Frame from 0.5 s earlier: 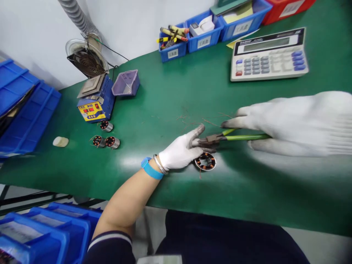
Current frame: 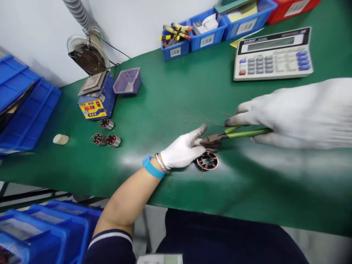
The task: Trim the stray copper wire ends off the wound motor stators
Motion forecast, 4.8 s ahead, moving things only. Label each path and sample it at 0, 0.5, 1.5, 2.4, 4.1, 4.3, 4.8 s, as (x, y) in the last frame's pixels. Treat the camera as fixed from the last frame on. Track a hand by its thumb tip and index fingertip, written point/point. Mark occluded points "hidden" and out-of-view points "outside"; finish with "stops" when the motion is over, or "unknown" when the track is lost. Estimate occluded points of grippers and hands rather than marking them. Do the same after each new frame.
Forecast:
green-handled cutting pliers: hidden (259, 156) (317, 131) stops
copper-wound motor stator: (113, 140) (113, 140) (113, 140) (205, 144) (209, 150) (209, 147) (205, 137)
left hand: (243, 148)/(238, 123) (207, 121)/(199, 104) (151, 126)/(131, 124) (239, 164)/(225, 120) (246, 172)/(219, 123) (248, 163)/(220, 124) (236, 154)/(215, 118)

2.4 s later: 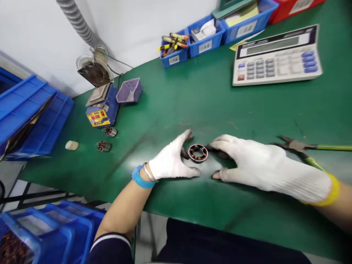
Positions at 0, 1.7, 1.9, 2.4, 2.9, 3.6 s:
copper-wound motor stator: (198, 153) (203, 159) (203, 156) (198, 147) (199, 162) (206, 167)
left hand: (235, 173)/(223, 128) (243, 183)/(218, 131) (246, 173)/(219, 132) (233, 163)/(214, 126) (237, 182)/(228, 142) (247, 178)/(237, 164)
right hand: (245, 165)/(239, 142) (235, 169)/(225, 139) (234, 169)/(224, 140) (240, 156)/(233, 150) (248, 173)/(237, 148) unknown

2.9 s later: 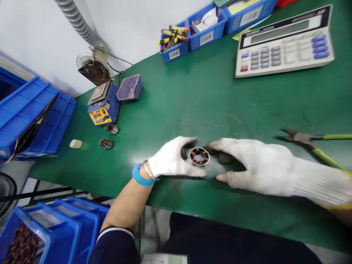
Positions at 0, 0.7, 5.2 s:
copper-wound motor stator: (199, 157) (208, 162) (215, 160)
left hand: (239, 176)/(230, 137) (248, 172)/(239, 159) (246, 162)/(249, 158)

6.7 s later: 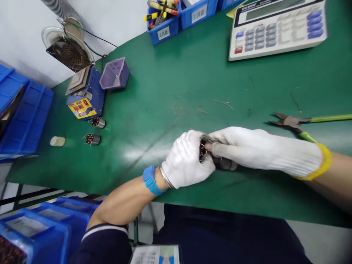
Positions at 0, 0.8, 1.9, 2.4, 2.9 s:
copper-wound motor stator: (203, 150) (199, 149) (201, 145) (208, 152) (206, 170)
left hand: (238, 152)/(239, 140) (239, 152)/(235, 139) (251, 153)/(238, 137) (254, 155)/(232, 131) (247, 144)/(245, 154)

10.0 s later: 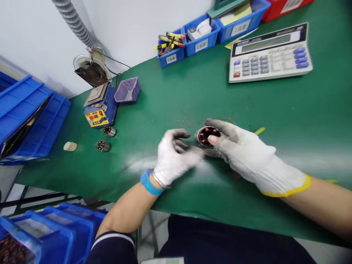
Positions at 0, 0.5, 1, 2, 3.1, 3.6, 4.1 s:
copper-wound motor stator: (208, 137) (198, 157) (207, 170) (204, 171) (206, 171) (205, 169) (203, 167)
left hand: (226, 133)/(213, 130) (233, 151)/(234, 148) (243, 165)/(238, 161) (246, 173)/(230, 168) (255, 162)/(235, 130) (250, 156)/(240, 132) (249, 153)/(239, 131)
right hand: (236, 134)/(235, 120) (234, 153)/(232, 146) (250, 132)/(255, 134) (235, 150)/(246, 157) unknown

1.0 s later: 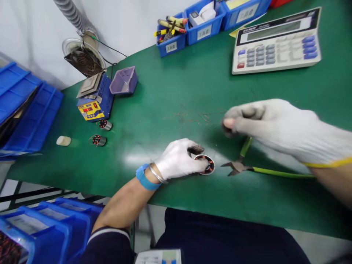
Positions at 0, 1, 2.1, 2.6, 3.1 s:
left hand: (241, 159)/(237, 155) (245, 167)/(228, 162) (255, 157)/(235, 124) (250, 151)/(239, 127) (249, 148)/(239, 125)
right hand: (250, 126)/(255, 129) (234, 144)/(245, 151) unknown

